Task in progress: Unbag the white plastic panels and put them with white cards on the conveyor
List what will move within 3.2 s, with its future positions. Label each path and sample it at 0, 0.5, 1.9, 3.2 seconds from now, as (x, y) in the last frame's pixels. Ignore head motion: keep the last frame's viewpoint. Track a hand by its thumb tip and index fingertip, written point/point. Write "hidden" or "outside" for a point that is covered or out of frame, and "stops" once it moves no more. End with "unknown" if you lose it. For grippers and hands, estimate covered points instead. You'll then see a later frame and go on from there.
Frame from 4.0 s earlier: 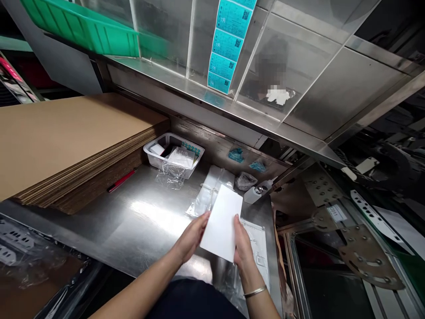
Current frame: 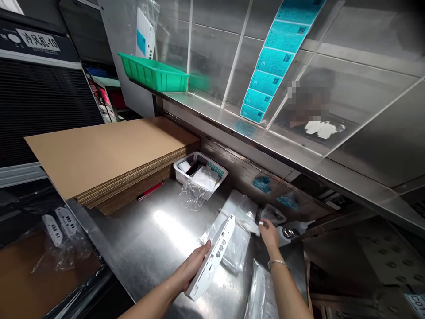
small white block: (261, 224) (240, 231) hidden (266, 257)
right hand: (260, 224)/(261, 221) (244, 235)/(243, 223) (252, 239)/(250, 240) (228, 258)/(235, 271)

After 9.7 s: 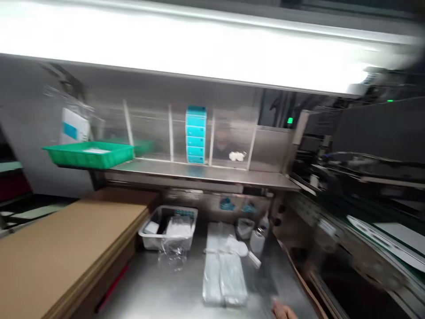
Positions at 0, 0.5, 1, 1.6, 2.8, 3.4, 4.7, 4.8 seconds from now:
strip of teal labels: (196, 135) (196, 135) (198, 139) (197, 127) (201, 131) (187, 155) (177, 214) (177, 215)
teal label: hidden hidden hidden hidden hidden (222, 162) (196, 221) (202, 224)

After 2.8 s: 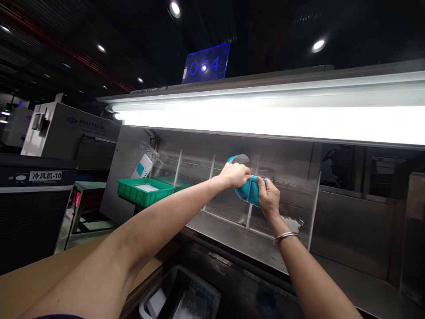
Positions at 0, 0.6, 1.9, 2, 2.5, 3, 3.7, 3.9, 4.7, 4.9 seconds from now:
strip of teal labels: (243, 180) (224, 207) (197, 288) (197, 291) (197, 286) stops
teal label: hidden (272, 234) (219, 315) outside outside outside outside outside outside outside
left hand: (252, 176)/(248, 179) (245, 197)/(245, 200) (192, 292)/(193, 286) (193, 301)/(194, 293) outside outside outside outside outside outside
right hand: (258, 179)/(257, 188) (276, 215)/(274, 222) (221, 300)/(223, 303) (227, 304)/(228, 306) outside outside (281, 288)/(283, 283) (273, 291)/(277, 279) (272, 282)/(275, 287) (266, 285)/(269, 288)

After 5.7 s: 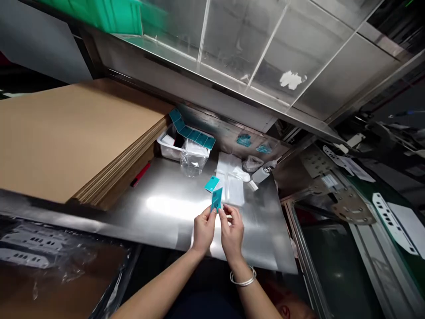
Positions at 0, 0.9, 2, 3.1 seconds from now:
teal label: (216, 199) outside (120, 305) (132, 313)
left hand: (217, 210)/(221, 206) outside outside (136, 309)/(133, 304)
right hand: (220, 211)/(222, 204) outside outside outside

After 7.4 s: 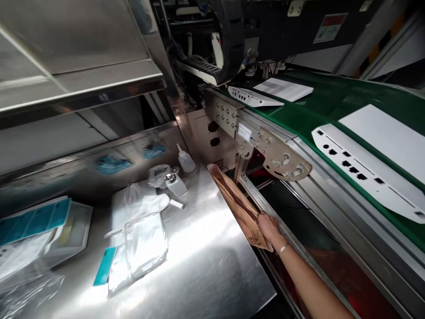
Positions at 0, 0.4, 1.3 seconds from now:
teal label: (104, 266) (104, 266) (96, 277)

